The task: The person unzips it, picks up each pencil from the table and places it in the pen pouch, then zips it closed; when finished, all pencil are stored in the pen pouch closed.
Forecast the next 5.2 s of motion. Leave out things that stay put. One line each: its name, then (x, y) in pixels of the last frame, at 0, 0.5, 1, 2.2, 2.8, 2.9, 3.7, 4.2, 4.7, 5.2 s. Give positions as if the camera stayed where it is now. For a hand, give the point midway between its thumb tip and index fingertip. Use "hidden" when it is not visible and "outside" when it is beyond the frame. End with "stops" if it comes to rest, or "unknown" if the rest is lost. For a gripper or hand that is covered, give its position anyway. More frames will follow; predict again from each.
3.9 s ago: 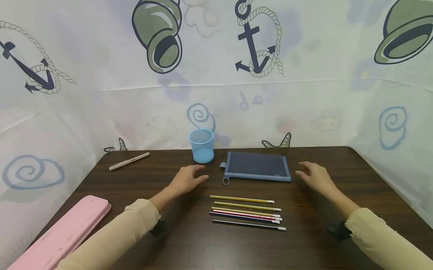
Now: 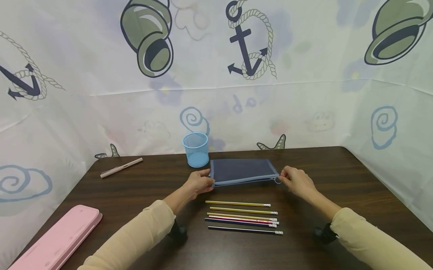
blue mesh zipper pen pouch: (243, 170) (242, 171) (243, 171) (251, 171) (249, 170) (248, 169) (246, 169) (253, 171) (256, 172) (257, 172)
left hand: (207, 175) (206, 176) (206, 175) (210, 172) (235, 182) (235, 181) (237, 180) (235, 183) (228, 199) (223, 200)
right hand: (275, 179) (280, 179) (283, 178) (276, 174) (272, 173) (272, 174) (250, 180) (259, 169) (262, 171) (263, 171)

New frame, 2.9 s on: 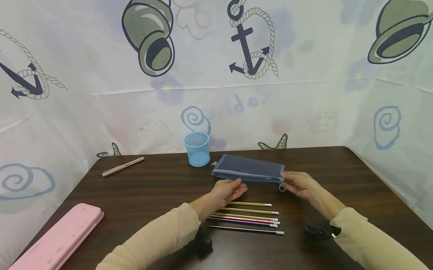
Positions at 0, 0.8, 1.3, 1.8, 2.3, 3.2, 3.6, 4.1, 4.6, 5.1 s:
blue mesh zipper pen pouch: (249, 169) (247, 169) (254, 171) (258, 171) (259, 172) (257, 173) (256, 171) (255, 171) (257, 174) (258, 174)
yellow pencil: (241, 203) (241, 203) (241, 203) (241, 203) (236, 200) (246, 176) (252, 175) (258, 176) hidden hidden
left hand: (237, 181) (238, 179) (236, 182) (229, 199) (223, 200) (241, 173) (246, 172) (248, 173) (245, 189) (226, 205)
right hand: (273, 174) (251, 180) (261, 169) (263, 171) (264, 170) (260, 171) (257, 172) (255, 172) (260, 171) (261, 172)

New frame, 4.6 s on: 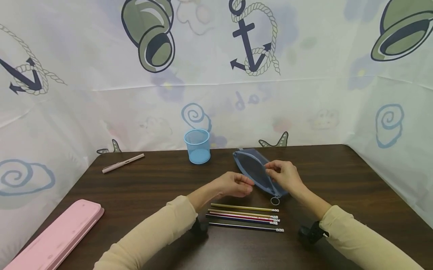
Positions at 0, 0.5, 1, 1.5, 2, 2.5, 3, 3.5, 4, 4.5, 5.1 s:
yellow pencil: (244, 208) (244, 208) (243, 206) (234, 201) (236, 181) (251, 174) (259, 177) hidden hidden hidden hidden
left hand: (246, 186) (226, 203) (225, 205) (216, 201) (226, 187) (246, 174) (253, 175) (252, 174) (239, 196) (225, 209) (225, 210)

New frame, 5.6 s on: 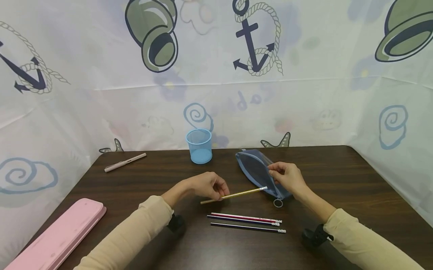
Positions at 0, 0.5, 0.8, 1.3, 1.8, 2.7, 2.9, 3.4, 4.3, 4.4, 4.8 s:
yellow pencil: (233, 195) (245, 179) (253, 179) (258, 177) (263, 177) hidden hidden hidden hidden hidden hidden
red pencil: (246, 218) (246, 218) (246, 218) (246, 218) (246, 218) (246, 218) (246, 218) (245, 215) (242, 214) (241, 212) (237, 201)
left hand: (218, 199) (239, 182) (248, 179) (253, 177) (257, 175) (234, 211) (232, 213) (231, 213) (226, 213) (224, 212) (222, 204)

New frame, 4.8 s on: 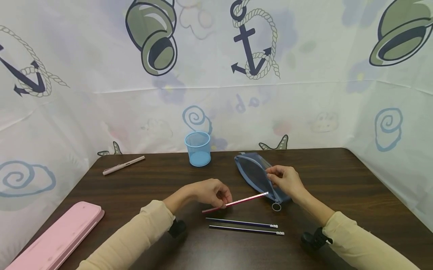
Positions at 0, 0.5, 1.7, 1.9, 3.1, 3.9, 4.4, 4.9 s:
red pencil: (235, 202) (242, 184) hidden hidden hidden hidden hidden hidden
dark blue pencil: (242, 222) (242, 222) (242, 222) (242, 222) (238, 218) (241, 185) (254, 181) (262, 181)
left hand: (220, 206) (236, 185) (255, 183) (252, 196) (226, 217) (236, 184) (248, 176) (252, 176)

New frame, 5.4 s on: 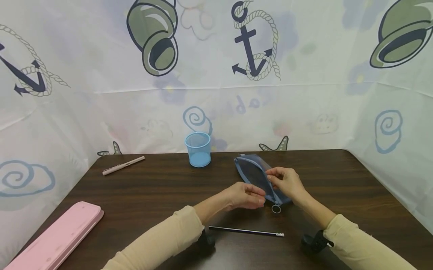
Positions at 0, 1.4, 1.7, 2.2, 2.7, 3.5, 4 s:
black pencil: (246, 231) (247, 233) (245, 232) (232, 197) (249, 181) (261, 181) hidden
left hand: (257, 197) (234, 231) (231, 230) (226, 199) (243, 180) (252, 179) (245, 174)

